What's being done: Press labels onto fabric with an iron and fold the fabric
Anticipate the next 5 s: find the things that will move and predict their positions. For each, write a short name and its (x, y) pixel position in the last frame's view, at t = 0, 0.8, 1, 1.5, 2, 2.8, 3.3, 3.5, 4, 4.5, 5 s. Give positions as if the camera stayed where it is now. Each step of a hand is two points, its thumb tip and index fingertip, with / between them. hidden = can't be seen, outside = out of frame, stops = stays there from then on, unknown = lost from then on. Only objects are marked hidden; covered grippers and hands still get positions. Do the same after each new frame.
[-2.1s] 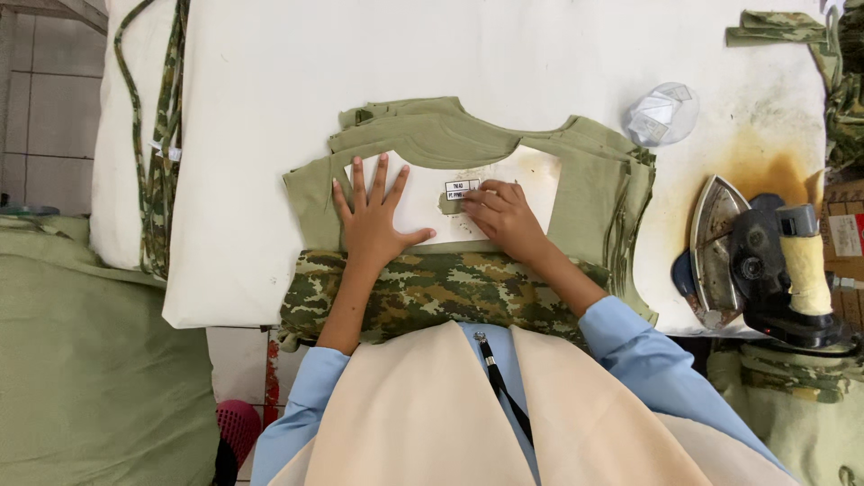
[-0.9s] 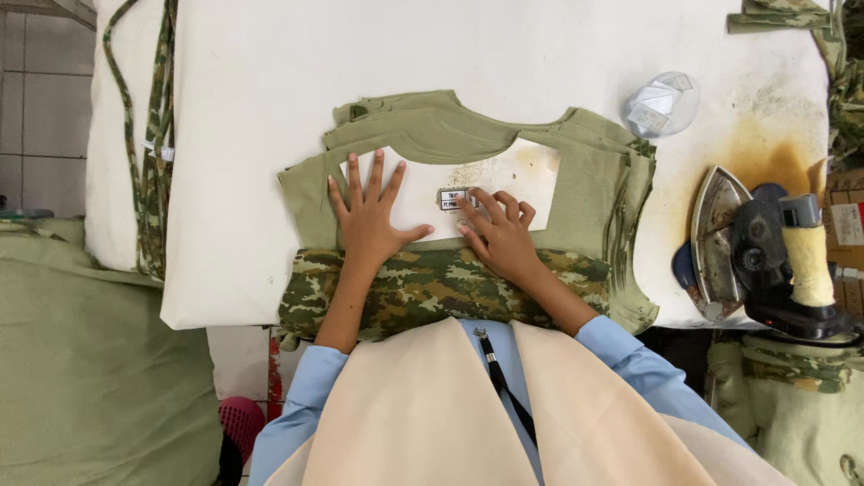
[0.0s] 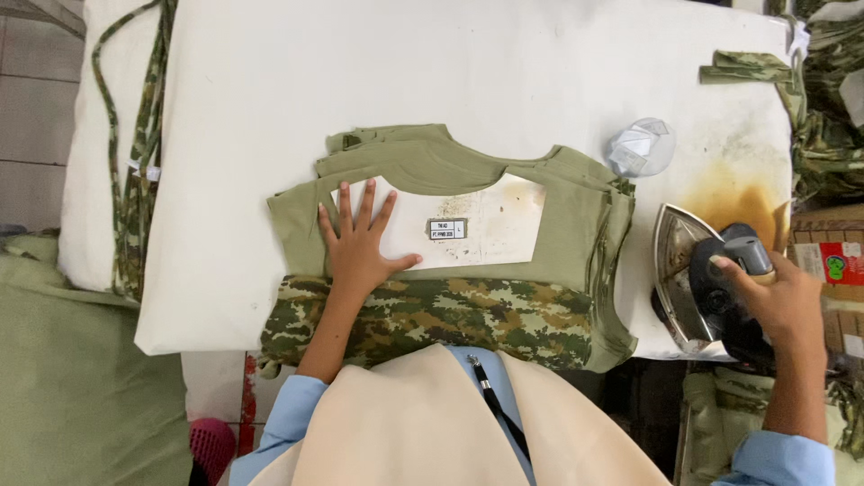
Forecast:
white cardboard template with cutout: (443, 225) (443, 225) (443, 225) (440, 228) (411, 181) (296, 155) stops
steam iron: (729, 283) (497, 232) (502, 232) (738, 277) stops
green and camouflage shirt panel: (435, 315) (435, 315) (435, 315) (435, 315) (435, 315) (434, 311) (453, 289) (463, 225) (455, 218) (425, 226) (436, 227)
left hand: (421, 259)/(393, 192) (378, 229)/(352, 194) (362, 220)/(321, 190) (350, 203)/(333, 185) (262, 161)/(258, 160) (509, 363)/(511, 333) (306, 280)/(312, 285) (327, 178)/(328, 180) (421, 234)/(417, 205) (287, 181)/(278, 165) (376, 170)/(369, 169)
right hand: (723, 264)/(743, 272) (465, 253)/(486, 213) (471, 252)/(493, 216) (733, 243)/(757, 257) (791, 270)/(791, 274) (522, 334)/(530, 335) (614, 293)/(606, 286) (607, 208)/(603, 204) (503, 197)/(504, 175) (551, 197)/(564, 169) (514, 209)/(506, 191)

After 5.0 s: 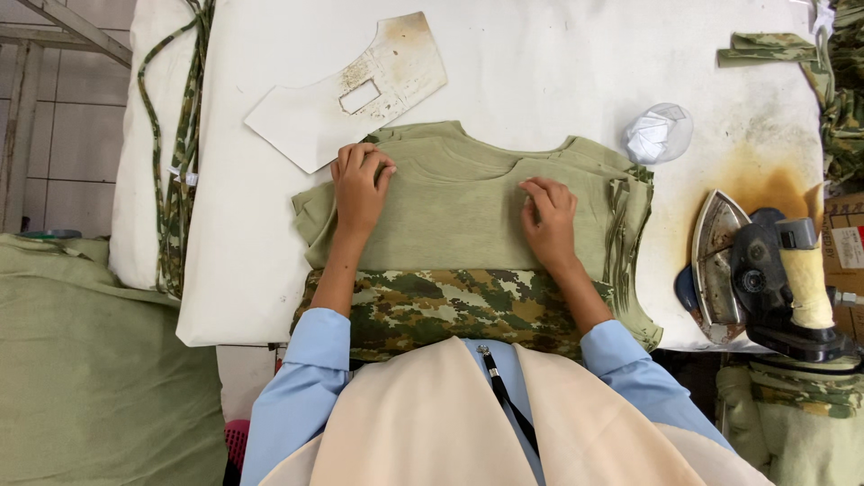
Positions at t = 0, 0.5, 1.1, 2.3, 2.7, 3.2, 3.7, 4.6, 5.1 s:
white cardboard template with cutout: (354, 96) (355, 94) (315, 55) (459, 217) stops
left hand: (395, 168)/(388, 167) (347, 125)/(308, 93) (286, 54)/(282, 20) (431, 269)/(412, 193) (431, 265)/(410, 195) (434, 272)/(417, 205) (433, 274)/(408, 193) (437, 267)/(409, 191) (438, 268)/(407, 193)
right hand: (529, 204)/(521, 186) (586, 193)/(588, 176) (624, 210)/(627, 189) (498, 213)/(518, 176) stops

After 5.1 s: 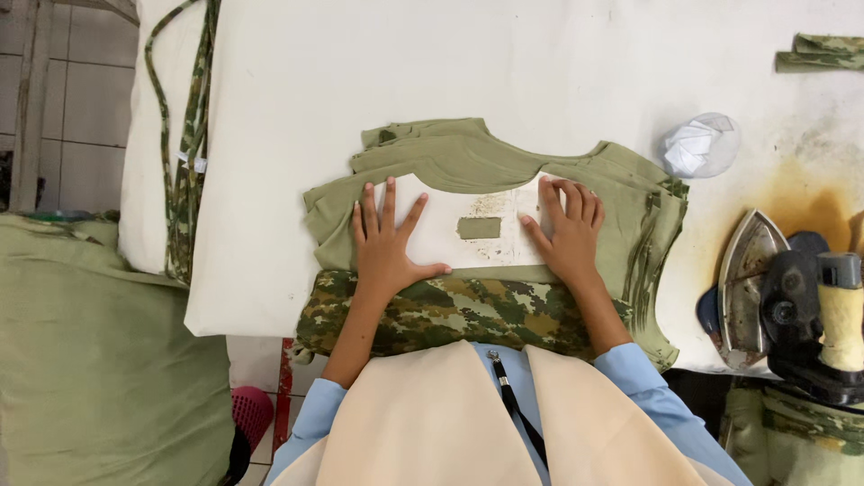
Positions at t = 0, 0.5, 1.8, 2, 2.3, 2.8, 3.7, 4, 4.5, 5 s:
small white printed label: hidden hidden hidden hidden hidden (720, 134) (478, 220) stops
right hand: (521, 219)/(542, 181) (522, 220)/(546, 182) (522, 217)/(540, 193) (522, 216)/(539, 192) (720, 123)/(717, 121) (730, 143)/(732, 134) (481, 252)/(479, 229) (475, 260)/(477, 234) stops

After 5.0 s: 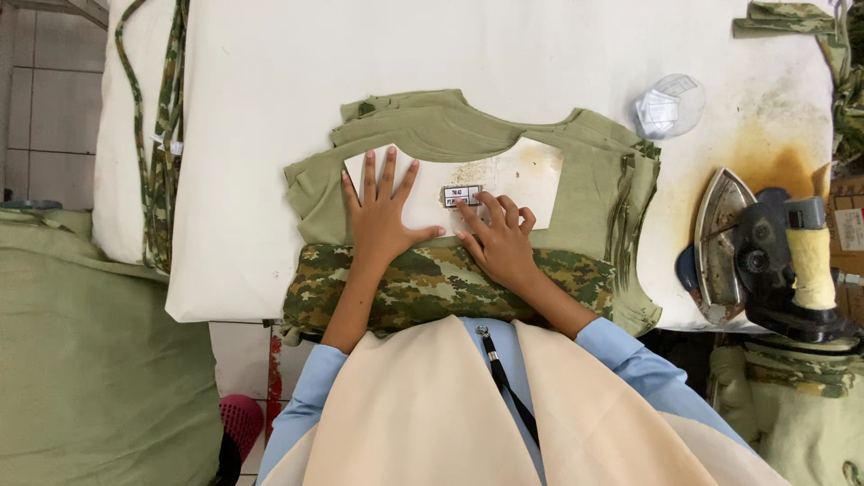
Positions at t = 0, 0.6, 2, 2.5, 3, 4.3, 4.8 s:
steam iron: (771, 257) (771, 257) (771, 257) (775, 248) (534, 197) (766, 242) (773, 257)
left hand: (444, 232)/(418, 163) (444, 233)/(418, 162) (445, 234)/(417, 164) (445, 231)/(416, 160) (445, 237)/(415, 161) (357, 192)/(345, 178) (349, 162)/(352, 166)
right hand: (460, 233)/(457, 202) (460, 232)/(459, 201) (550, 225)/(565, 195) (786, 214)/(800, 225) (504, 212)/(537, 180) (768, 202)/(805, 228) (852, 233)/outside

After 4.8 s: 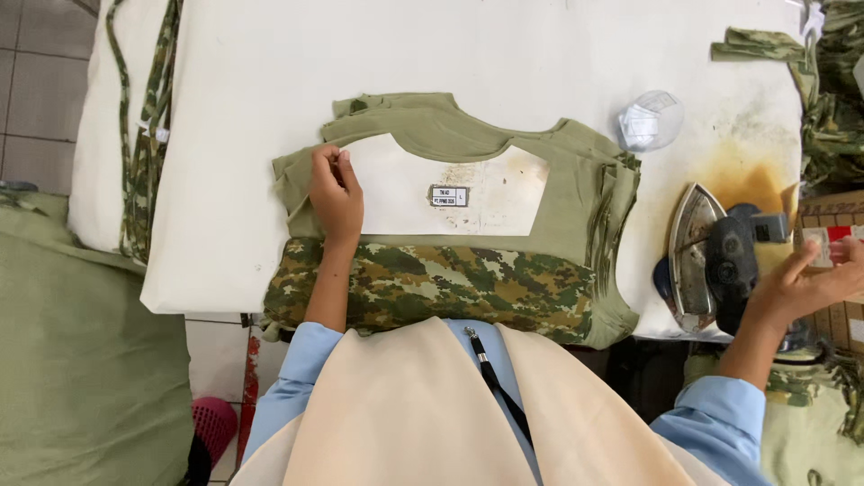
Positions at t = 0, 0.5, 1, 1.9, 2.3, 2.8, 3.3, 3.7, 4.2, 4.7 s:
white cardboard template with cutout: (444, 193) (336, 27) (327, 79) (327, 79) (327, 79) (330, 20) outside (444, 173) (451, 189) (453, 185)
green and camouflage shirt panel: (435, 283) (435, 283) (433, 284) (466, 183) (446, 199) stops
left hand: (342, 155)/(345, 159) (215, 49)/(212, 52) (490, 316)/(487, 309) (340, 126)/(342, 126) (404, 183)/(390, 145) (336, 53)/(271, 11) outside (427, 168)/(422, 156) (438, 182)/(434, 164) (415, 244)/(392, 153)
right hand: (815, 244)/(833, 247) (573, 272)/(573, 261) (531, 313)/(536, 311) (594, 160)/(605, 168) (485, 188)/(512, 145) (505, 207)/(501, 200) (572, 194)/(569, 186) (503, 182)/(530, 140) (496, 188)/(521, 155) (492, 193)/(518, 153)

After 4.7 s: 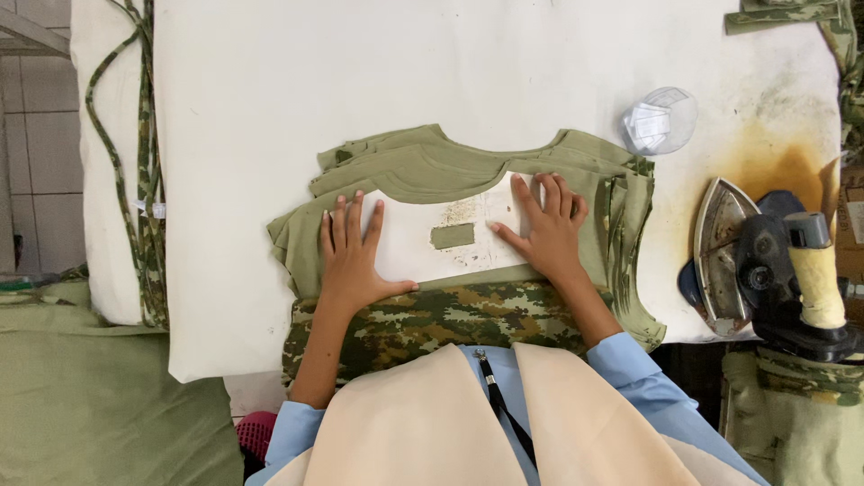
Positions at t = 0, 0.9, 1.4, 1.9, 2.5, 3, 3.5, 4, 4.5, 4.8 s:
small white printed label: hidden hidden hidden hidden (666, 103) (471, 205) (453, 232) stops
left hand: (418, 290)/(381, 203) (417, 284)/(377, 204) (417, 258)/(399, 206) (423, 265)/(402, 209) stops
right hand: (491, 226)/(514, 180) (489, 226)/(512, 180) (494, 224)/(518, 180) (665, 99)/(658, 97) (670, 112)/(696, 121) (470, 210)/(481, 214) (470, 248)/(459, 240) (465, 259)/(456, 241) (459, 263)/(449, 240) (459, 266)/(449, 241)

